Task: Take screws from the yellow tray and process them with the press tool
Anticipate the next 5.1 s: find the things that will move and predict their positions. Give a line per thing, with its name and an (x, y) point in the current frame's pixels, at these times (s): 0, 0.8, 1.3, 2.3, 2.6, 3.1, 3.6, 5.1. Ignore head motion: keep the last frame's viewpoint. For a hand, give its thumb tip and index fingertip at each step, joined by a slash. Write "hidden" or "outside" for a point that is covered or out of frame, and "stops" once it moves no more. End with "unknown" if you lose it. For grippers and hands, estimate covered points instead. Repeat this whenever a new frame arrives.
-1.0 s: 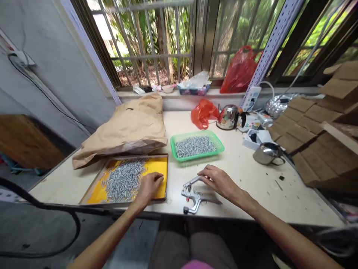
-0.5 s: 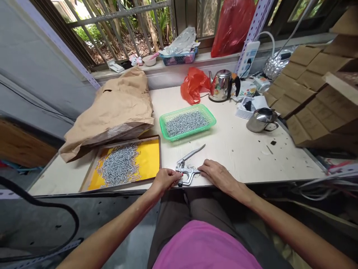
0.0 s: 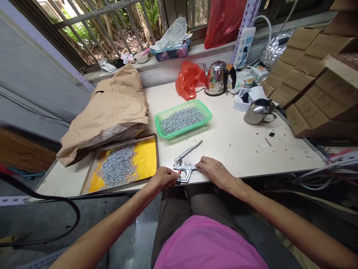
silver press pliers: (187, 167) (187, 167) (187, 168) (194, 164) (191, 162) (181, 167) (181, 170) (186, 169)
left hand: (183, 175)/(175, 181) (184, 176)/(176, 182) (181, 175)/(176, 181) (195, 167)/(191, 165) (194, 167)/(192, 157) (210, 184)/(207, 169) (159, 190)/(162, 189) (139, 147)/(144, 147)
right hand: (199, 169)/(198, 170) (198, 173)/(189, 149) (197, 170)/(194, 156) (199, 165)/(201, 165) (197, 157)/(195, 154) (182, 162)/(182, 164) (173, 177)/(174, 178) (183, 145)/(179, 141)

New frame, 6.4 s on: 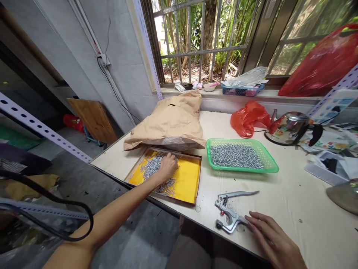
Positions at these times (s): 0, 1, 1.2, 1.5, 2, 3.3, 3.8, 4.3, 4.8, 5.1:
silver press pliers: (233, 214) (233, 214) (233, 214) (233, 214) (233, 214) (239, 209) (242, 211) (240, 212) (241, 210) (248, 212)
small silver screw: hidden (175, 176) (177, 179) (177, 183) (172, 178) (227, 211) (228, 212) (226, 216) (224, 216) hidden
left hand: (176, 165)/(175, 168) (177, 178)/(177, 179) (179, 181)/(175, 181) (180, 186)/(176, 188) (176, 179)/(173, 180) (235, 213)/(220, 217) (237, 219)/(220, 219) (233, 221)/(218, 221) (225, 213)/(217, 217) (243, 221)/(247, 207)
right hand: (256, 231)/(246, 219) (176, 176)/(173, 176) (177, 177)/(174, 178) (178, 183)/(176, 185) (183, 178)/(179, 176) (275, 235)/(261, 225) (268, 234)/(261, 217) (253, 230)/(246, 188) (253, 222)/(253, 203) (254, 224)/(253, 204)

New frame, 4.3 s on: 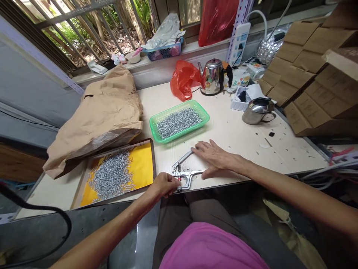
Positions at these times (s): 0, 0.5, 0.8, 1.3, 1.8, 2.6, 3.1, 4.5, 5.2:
silver press pliers: (188, 172) (188, 171) (192, 169) (194, 167) (194, 167) (185, 177) (185, 171) (177, 176) (194, 164)
left hand: (184, 182)/(175, 189) (179, 180)/(175, 186) (193, 177)/(193, 164) (196, 170)/(193, 164) (197, 170)/(194, 164) (151, 162)/(154, 162) (153, 167)/(154, 168) (140, 177)/(142, 177) (139, 171)/(142, 170)
right hand: (202, 178)/(191, 150) (200, 172)/(197, 159) (201, 174)/(198, 160) (201, 168)/(201, 164) (202, 166)/(198, 163) (203, 179)/(199, 171) (203, 174)/(197, 166) (182, 181)/(179, 176) (198, 168)/(193, 167)

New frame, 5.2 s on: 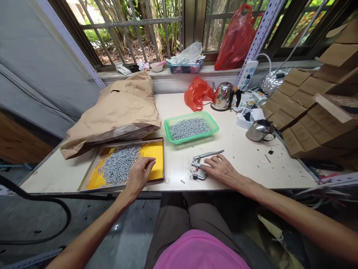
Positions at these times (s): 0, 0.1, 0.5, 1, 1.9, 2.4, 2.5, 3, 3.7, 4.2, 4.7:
silver press pliers: (202, 166) (202, 163) (204, 167) (202, 166) (196, 166) (192, 168) (192, 167) (191, 169) (192, 173) (192, 172) (201, 168)
small silver screw: (155, 160) (156, 160) (153, 163) (184, 165) (190, 170) (186, 173) (185, 172) (185, 176) (184, 181) (185, 180) hidden
left hand: (155, 162)/(156, 162) (156, 161)/(156, 162) (154, 164)/(153, 163) (187, 165)/(184, 166) (194, 169)/(187, 175) (190, 172)/(184, 176) (190, 171)/(183, 176) (190, 178)/(185, 180) (186, 182)/(185, 185) (187, 179)/(183, 184) (199, 173)/(199, 162)
right hand: (206, 169)/(201, 168) (195, 175)/(191, 174) (181, 173)/(181, 176) (206, 160)/(203, 159) (208, 166)/(205, 169) (206, 167)/(202, 170) (206, 168)/(202, 170) (206, 170)/(203, 173) (200, 178)/(196, 154) (201, 176)/(199, 161) (206, 174)/(204, 163)

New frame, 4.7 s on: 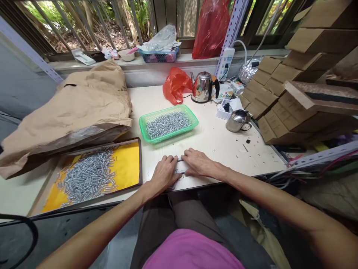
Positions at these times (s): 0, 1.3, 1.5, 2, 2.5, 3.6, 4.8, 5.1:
silver press pliers: (181, 167) (168, 177) (165, 175) (164, 177) (164, 177) (164, 177) (172, 170) (173, 170)
small silver screw: hidden hidden hidden hidden hidden (112, 176) (163, 174) (164, 176)
left hand: (179, 173)/(179, 161) (196, 201)/(193, 182) (197, 202)/(191, 177) (151, 168)/(149, 156) (114, 152)/(116, 155) (117, 175)/(114, 177) (166, 173)/(162, 176) (169, 174)/(163, 181)
right hand: (186, 173)/(184, 162) (158, 186)/(161, 189) (155, 188)/(158, 189) (158, 114)/(158, 110) (164, 145)/(158, 140) (114, 173)/(116, 173) (188, 173)/(185, 174) (188, 171)/(187, 175)

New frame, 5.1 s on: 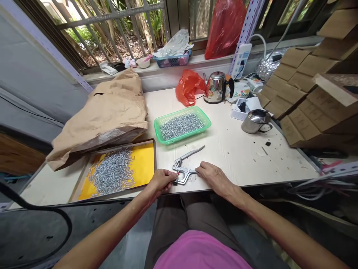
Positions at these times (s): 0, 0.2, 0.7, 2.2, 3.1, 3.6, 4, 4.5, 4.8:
silver press pliers: (186, 170) (186, 170) (187, 171) (195, 167) (184, 172) (181, 176) (179, 177) (182, 182) (183, 178)
left hand: (182, 174)/(176, 180) (184, 178)/(175, 182) (183, 182)/(177, 187) (193, 176)/(193, 160) (202, 186)/(205, 176) (211, 203)/(207, 181) (210, 206)/(207, 185) (126, 167)/(128, 172) (129, 167)/(130, 173)
right hand: (201, 172)/(199, 175) (201, 172)/(201, 175) (204, 172)/(200, 176) (200, 176)/(196, 161) (201, 158)/(200, 158) (173, 186)/(177, 187) (156, 174)/(155, 178) (176, 147)/(171, 145) (190, 174)/(188, 174)

